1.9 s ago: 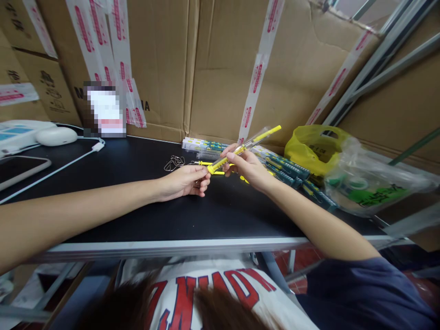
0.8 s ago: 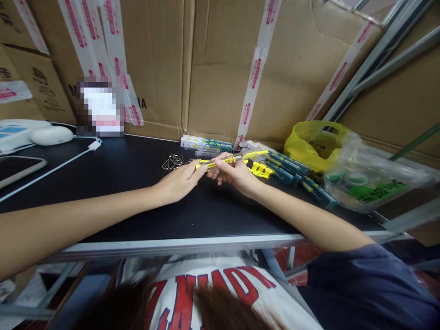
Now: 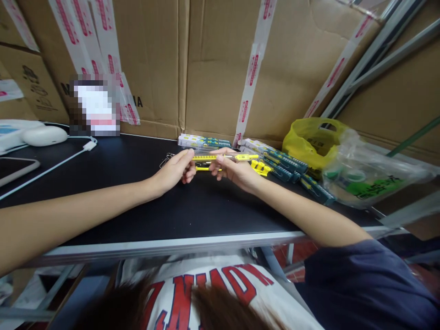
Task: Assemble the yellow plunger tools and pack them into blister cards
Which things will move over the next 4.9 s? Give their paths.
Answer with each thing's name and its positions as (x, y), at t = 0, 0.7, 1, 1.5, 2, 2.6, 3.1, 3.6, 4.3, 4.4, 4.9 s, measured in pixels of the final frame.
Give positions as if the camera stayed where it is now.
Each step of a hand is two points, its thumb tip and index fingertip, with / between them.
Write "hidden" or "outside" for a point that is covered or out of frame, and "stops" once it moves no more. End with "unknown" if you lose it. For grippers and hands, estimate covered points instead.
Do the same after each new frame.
yellow plunger tool with clear barrel: (220, 158) (207, 155) (206, 158) (208, 160) (208, 161) (209, 160) stops
left hand: (197, 150)/(192, 164) (186, 143)/(181, 159) stops
right hand: (217, 157)/(213, 155) (238, 164)/(231, 147) (245, 169)/(243, 167) (246, 163)/(242, 156) (240, 164)/(236, 159) (230, 170)/(228, 165) (229, 169)/(229, 168) (230, 168)/(230, 170) (239, 159)/(243, 156) (238, 161)/(241, 158) (235, 162)/(241, 159)

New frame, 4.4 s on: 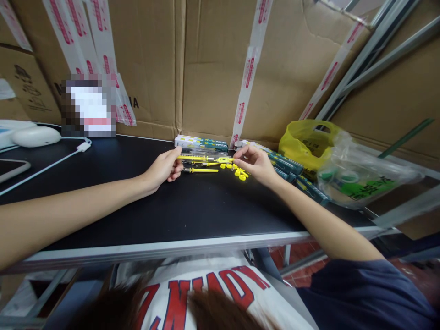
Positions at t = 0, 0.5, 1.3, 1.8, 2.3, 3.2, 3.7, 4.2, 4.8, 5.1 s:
yellow plastic collar: hidden hidden hidden (242, 163) (243, 152) (240, 158) (238, 158) (236, 160) (232, 164) (229, 166)
right hand: (233, 162)/(237, 159) (231, 163)/(237, 161) (244, 156)/(245, 154) (242, 164)/(238, 161) (245, 154)/(248, 151) (243, 157)/(245, 154) (241, 160)/(244, 155) (238, 166)/(242, 157) (236, 162)/(238, 162) (233, 162)/(232, 162)

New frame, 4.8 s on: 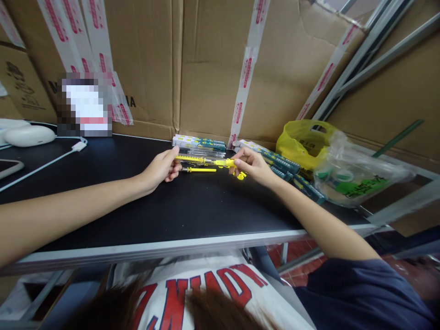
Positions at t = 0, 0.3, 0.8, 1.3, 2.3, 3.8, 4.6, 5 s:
right hand: (234, 162)/(236, 162) (231, 161)/(230, 161) (231, 159)/(229, 162) (240, 157)/(241, 159) (236, 174)/(236, 172) (235, 164)/(239, 160) stops

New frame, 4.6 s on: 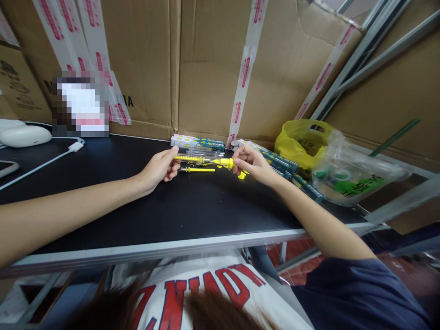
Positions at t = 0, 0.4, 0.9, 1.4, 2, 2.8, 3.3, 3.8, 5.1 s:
right hand: (234, 161)/(236, 160) (234, 162)/(237, 159) (233, 165)/(237, 158) (233, 161)/(236, 161) (235, 156)/(238, 166) (234, 165)/(238, 159) (236, 157)/(238, 166) (236, 157)/(238, 170) (235, 159)/(237, 171)

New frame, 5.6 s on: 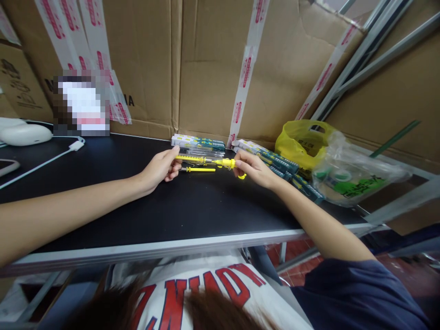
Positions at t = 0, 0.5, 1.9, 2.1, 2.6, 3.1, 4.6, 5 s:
left hand: (182, 145)/(178, 161) (183, 145)/(178, 161) (191, 152)/(184, 160) (189, 149)/(181, 165) (184, 148)/(180, 169) (184, 156)/(185, 154) (189, 149)/(185, 151) (189, 151)/(183, 154)
right hand: (235, 162)/(237, 169) (230, 170)/(231, 164) (232, 171)/(232, 156) (231, 173)/(233, 162) (229, 173)/(233, 166) (234, 166)/(238, 159) stops

